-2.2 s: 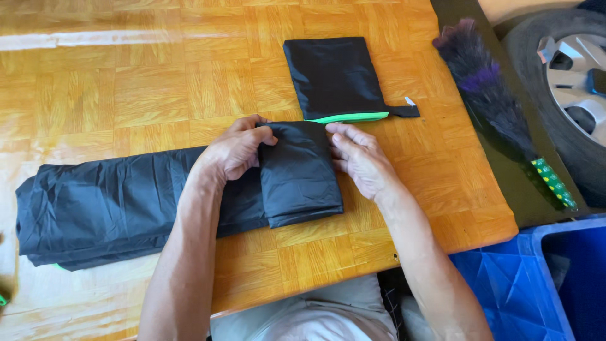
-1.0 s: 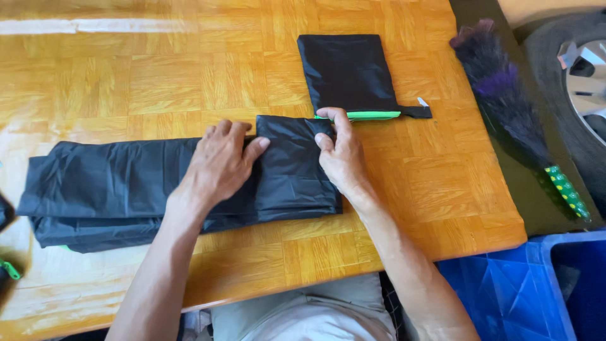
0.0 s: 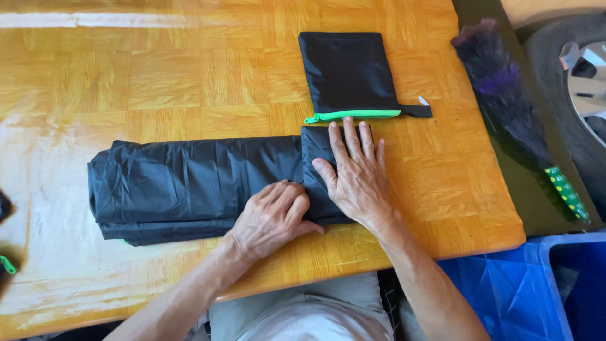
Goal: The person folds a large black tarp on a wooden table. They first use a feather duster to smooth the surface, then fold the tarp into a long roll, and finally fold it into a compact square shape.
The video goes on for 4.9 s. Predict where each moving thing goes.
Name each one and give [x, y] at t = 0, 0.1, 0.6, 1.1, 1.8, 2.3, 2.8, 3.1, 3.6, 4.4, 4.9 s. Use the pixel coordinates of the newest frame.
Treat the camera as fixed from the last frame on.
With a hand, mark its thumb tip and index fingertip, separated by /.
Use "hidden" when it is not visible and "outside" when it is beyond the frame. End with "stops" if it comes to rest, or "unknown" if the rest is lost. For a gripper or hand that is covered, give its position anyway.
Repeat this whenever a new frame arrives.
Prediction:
black folded tarp: [232, 187] [229, 186] [230, 185] [235, 186] [229, 187] [230, 185] [248, 191] [260, 189] [243, 186] [234, 186] [251, 190]
black pouch with green zipper: [348, 76] [348, 76] [348, 76] [348, 76] [348, 76] [348, 76] [348, 76] [349, 74] [321, 84] [321, 80] [317, 55]
left hand: [323, 227]/[302, 200] [321, 226]/[305, 177] [323, 237]/[302, 192] [329, 205]/[316, 153] [324, 205]/[311, 152] [319, 203]/[306, 153] [325, 111]/[323, 104] [332, 92]/[293, 78] [295, 113]/[271, 99] [298, 176]/[305, 142] [332, 104]/[318, 93]
right hand: [314, 161]/[331, 125] [315, 162]/[328, 124] [310, 167]/[322, 130] [342, 151]/[350, 119] [361, 128]/[360, 133] [314, 166]/[335, 134] [301, 174]/[323, 141] [303, 176]/[319, 145] [301, 173]/[317, 144] [306, 168]/[319, 138] [307, 167]/[320, 136]

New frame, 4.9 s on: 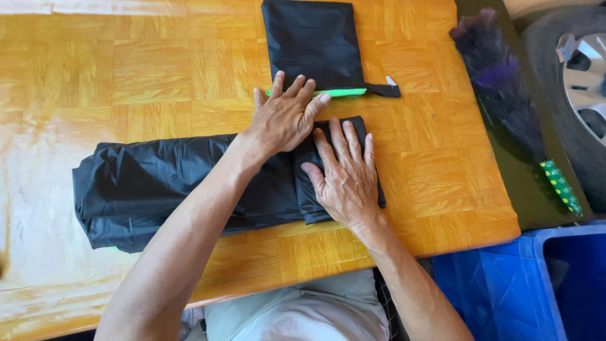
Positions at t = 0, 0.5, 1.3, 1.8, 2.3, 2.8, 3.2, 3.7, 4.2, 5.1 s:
black folded tarp: [246, 189] [225, 187] [226, 182] [219, 183] [222, 184] stops
left hand: [330, 99]/[314, 87] [305, 160]/[303, 128] [304, 162]/[301, 132] [302, 163]/[302, 130] [317, 185]/[304, 145] [318, 198]/[301, 145] [317, 199]/[301, 146] [314, 199]/[298, 147] stops
right hand: [303, 165]/[316, 132] [330, 149]/[339, 117] [354, 117]/[361, 112] [319, 230]/[322, 159] [342, 191]/[322, 170] [369, 120]/[366, 126] [348, 135]/[356, 116] [307, 161]/[302, 132] [314, 157]/[328, 119] [356, 125]/[354, 138]

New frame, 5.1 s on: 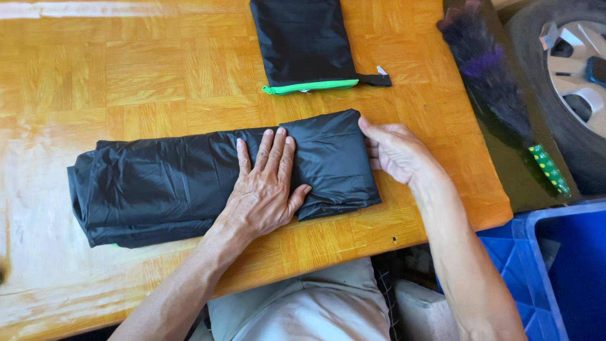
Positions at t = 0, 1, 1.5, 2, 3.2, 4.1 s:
black folded tarp: [223, 180] [225, 181] [233, 178] [234, 169] [257, 167] [250, 169]
left hand: [310, 189]/[292, 140] [306, 203]/[284, 160] [175, 256]/[156, 245] [195, 211]/[170, 200] [187, 196]/[180, 144] [185, 205]/[172, 160]
right hand: [351, 117]/[349, 131] [303, 153]/[301, 121] [304, 155]/[304, 120] [301, 156]/[309, 119] [292, 164]/[307, 121] [288, 166]/[302, 121]

